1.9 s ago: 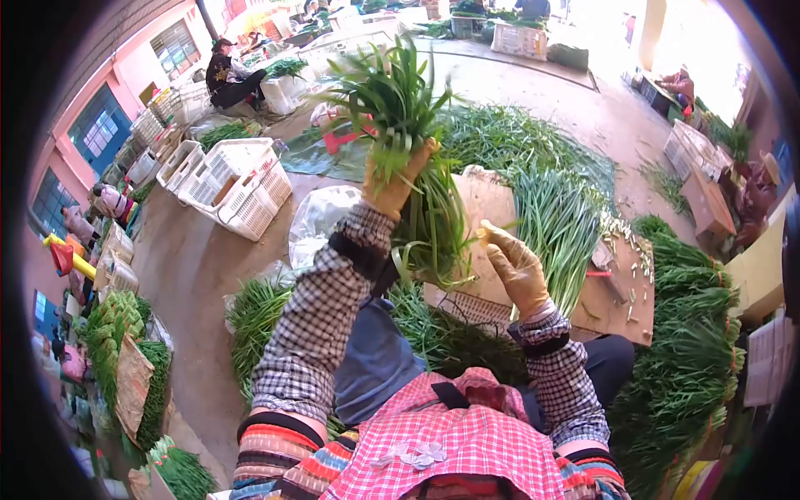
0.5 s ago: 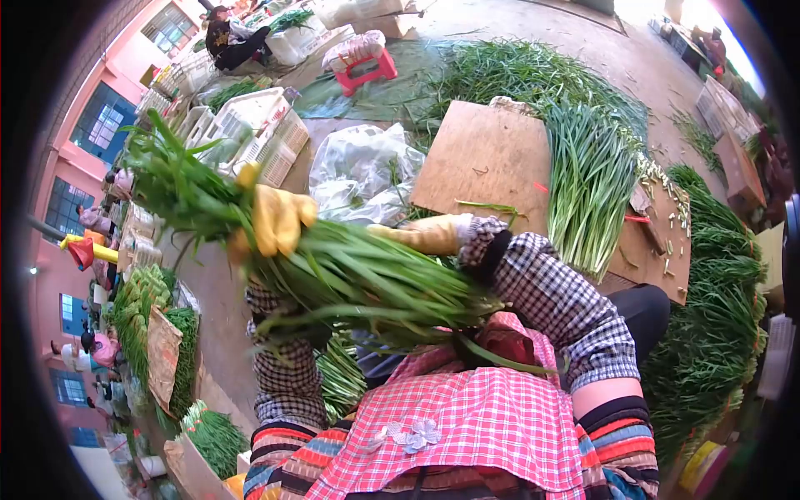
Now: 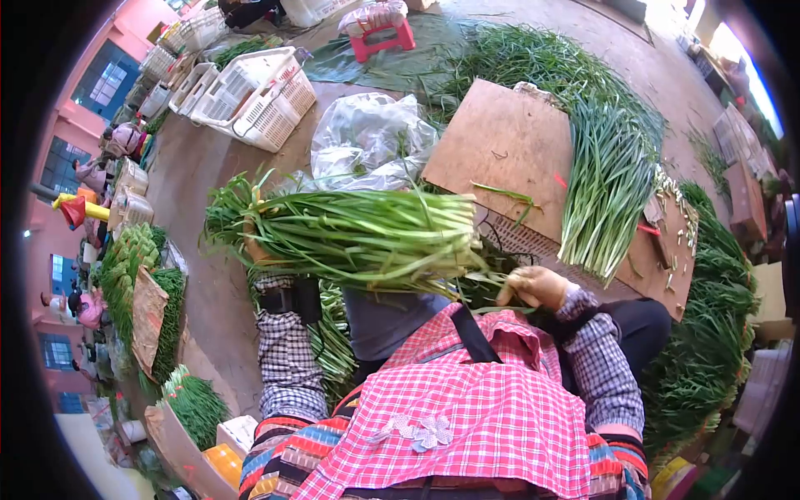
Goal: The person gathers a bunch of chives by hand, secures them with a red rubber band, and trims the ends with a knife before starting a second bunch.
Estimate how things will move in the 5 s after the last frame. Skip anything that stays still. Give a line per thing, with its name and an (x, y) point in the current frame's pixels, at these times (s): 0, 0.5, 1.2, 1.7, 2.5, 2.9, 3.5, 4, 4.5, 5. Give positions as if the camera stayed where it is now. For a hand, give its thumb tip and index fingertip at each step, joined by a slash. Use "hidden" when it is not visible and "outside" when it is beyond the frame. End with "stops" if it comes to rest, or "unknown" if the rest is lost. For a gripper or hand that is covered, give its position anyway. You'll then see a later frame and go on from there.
bunch of green chives: (350, 235) (341, 237) (355, 245) (358, 250) (344, 252) (342, 253) (352, 254) (352, 256) (348, 255) (344, 256)
left hand: (248, 214)/(263, 202) (244, 218)/(253, 197) (251, 222)/(266, 212) (256, 222)/(267, 213) (248, 231)/(257, 227) (247, 233)/(260, 230) (251, 229)/(265, 219) (254, 228)/(262, 204) (243, 238)/(258, 228) (243, 239)/(254, 232)
right hand: (509, 280)/(504, 297) (464, 243)/(458, 238) (455, 267)/(414, 247) (473, 285)/(435, 258) (532, 294)/(540, 281) (464, 282)/(457, 276) (455, 260)/(428, 261) (453, 265)/(435, 264) (485, 273)/(477, 274) (484, 280)/(483, 264)

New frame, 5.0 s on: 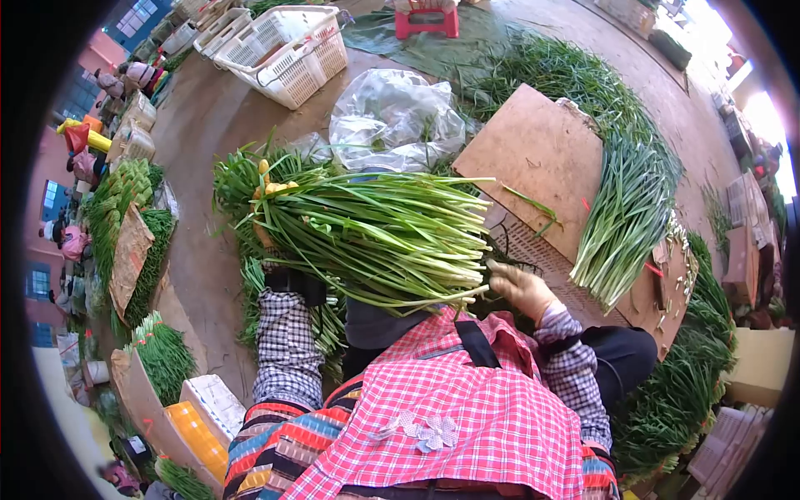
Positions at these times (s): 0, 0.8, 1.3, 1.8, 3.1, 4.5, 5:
bunch of green chives: (360, 231) (360, 232) (354, 231) (355, 231) (351, 228) (326, 226) (328, 225)
left hand: (253, 192)/(268, 186) (256, 188)/(272, 190) (251, 190)/(268, 185) (255, 190)/(267, 189) (255, 187)/(265, 187) (246, 173)/(258, 177) (253, 174)/(270, 169)
right hand: (498, 284)/(497, 267) (481, 266)/(475, 254) (441, 249)/(445, 246) (500, 267)/(505, 258) (457, 217)/(444, 213) (466, 199)/(473, 198) (398, 234)/(372, 187)

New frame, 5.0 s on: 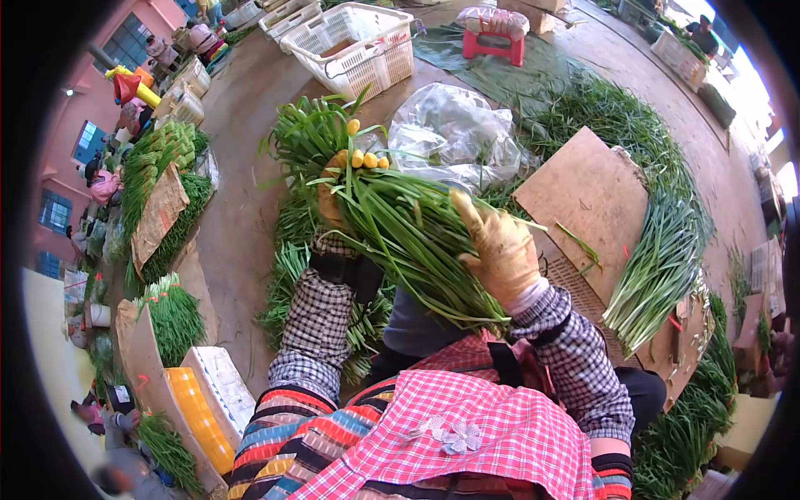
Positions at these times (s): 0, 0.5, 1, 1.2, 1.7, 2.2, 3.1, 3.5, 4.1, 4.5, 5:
bunch of green chives: (402, 227) (408, 228) (424, 236) (424, 234) (417, 237) (415, 238) (423, 240) (419, 240) (411, 235) (410, 229) (408, 228)
left hand: (335, 161)/(355, 160) (351, 160)/(370, 161) (346, 167)/(366, 139) (341, 168)/(360, 157) (341, 166)/(359, 162) (327, 174)/(343, 158) (331, 177)/(350, 154) (324, 182)/(338, 163) (310, 180)/(322, 166) (309, 175)/(321, 171) (311, 177)/(322, 179)
right hand: (466, 249)/(454, 200) (510, 189)/(500, 181) (677, 243)/(666, 245) (699, 269)/(691, 274) (512, 292)/(505, 245) (541, 310)/(545, 295) (524, 287)/(511, 281) (548, 304)/(546, 312) (536, 314)/(529, 301) (544, 321)/(549, 320) (540, 334)/(549, 330)

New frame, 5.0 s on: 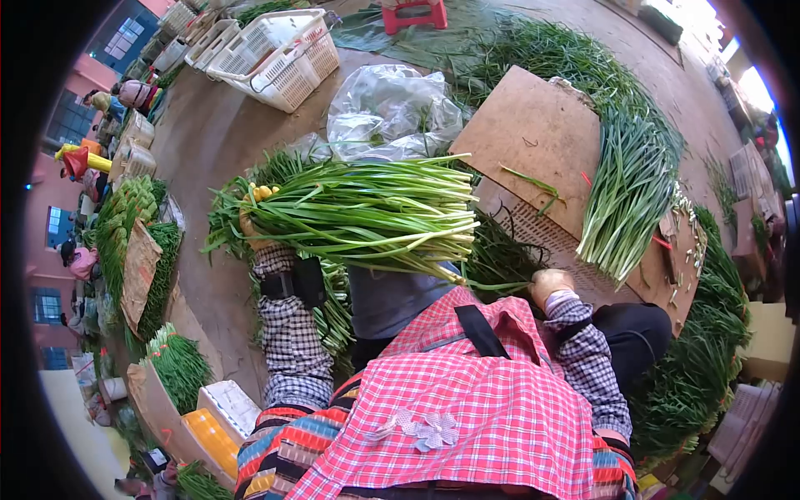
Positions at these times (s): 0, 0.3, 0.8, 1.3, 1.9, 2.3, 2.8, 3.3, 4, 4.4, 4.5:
bunch of green chives: (350, 214) (353, 211) (356, 212) (353, 211) (357, 211) (355, 212) (356, 213) (358, 214) (358, 216) (337, 218) (332, 216)
right hand: (515, 286)/(525, 279) (452, 276)/(444, 273) (460, 268)/(450, 247) (485, 253)/(474, 250) (448, 273)/(443, 268) (482, 291)/(481, 261) (436, 281)/(434, 270) (500, 286)/(504, 262) (495, 278)/(502, 272) (458, 228)/(439, 198) (426, 219)/(397, 188)

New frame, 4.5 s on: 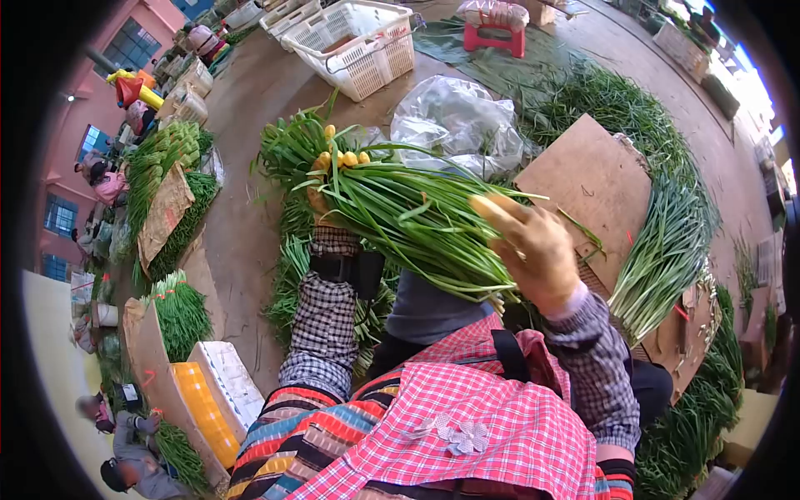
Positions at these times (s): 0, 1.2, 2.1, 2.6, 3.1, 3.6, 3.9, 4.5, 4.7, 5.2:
bunch of green chives: (402, 212) (404, 207) (408, 233) (405, 228) (410, 241) stops
left hand: (317, 159)/(336, 156) (353, 161)/(381, 116) (317, 200)/(335, 146) (314, 197)/(335, 126) (308, 181)/(322, 143) (312, 186)/(328, 147) (318, 185)/(330, 150) (315, 187)/(327, 153) (311, 187)/(323, 155) (310, 190)/(321, 158)
right hand: (498, 240)/(483, 204) (459, 195)/(454, 179) (552, 247)/(557, 233) (510, 245)/(510, 240) (512, 268)/(518, 253) (516, 267)/(514, 261) (526, 258)/(519, 256) (532, 284)/(528, 277) (530, 291)/(531, 295) (510, 290)/(494, 277)

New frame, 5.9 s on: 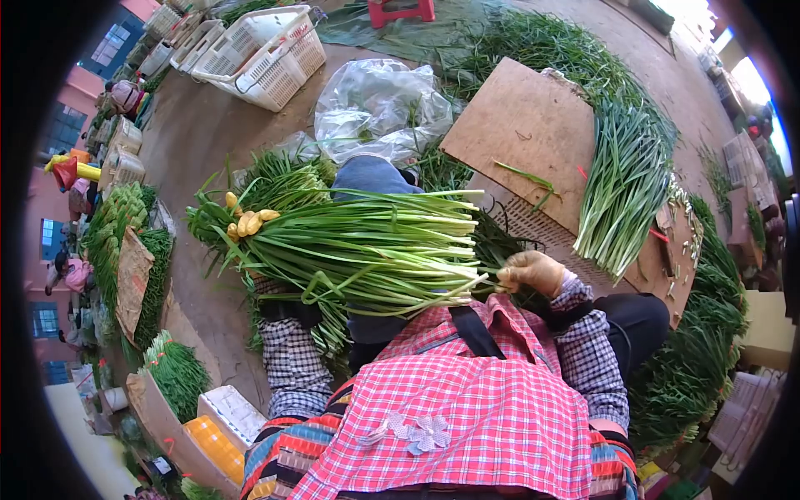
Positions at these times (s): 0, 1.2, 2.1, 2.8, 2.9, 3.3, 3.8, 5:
left hand: (230, 229)/(233, 194) (230, 224)/(235, 191) (233, 219)/(240, 185) (237, 218)/(244, 186) (237, 218)/(243, 187) (225, 214)/(230, 192) (229, 211)/(235, 191) (233, 217)/(239, 187)
right hand: (506, 277)/(512, 283) (403, 271)/(395, 257) (377, 256)/(347, 237) (586, 229)/(560, 237) (535, 243)/(513, 247) (509, 239)/(506, 228) (485, 277)/(477, 271) (472, 218)/(479, 191)

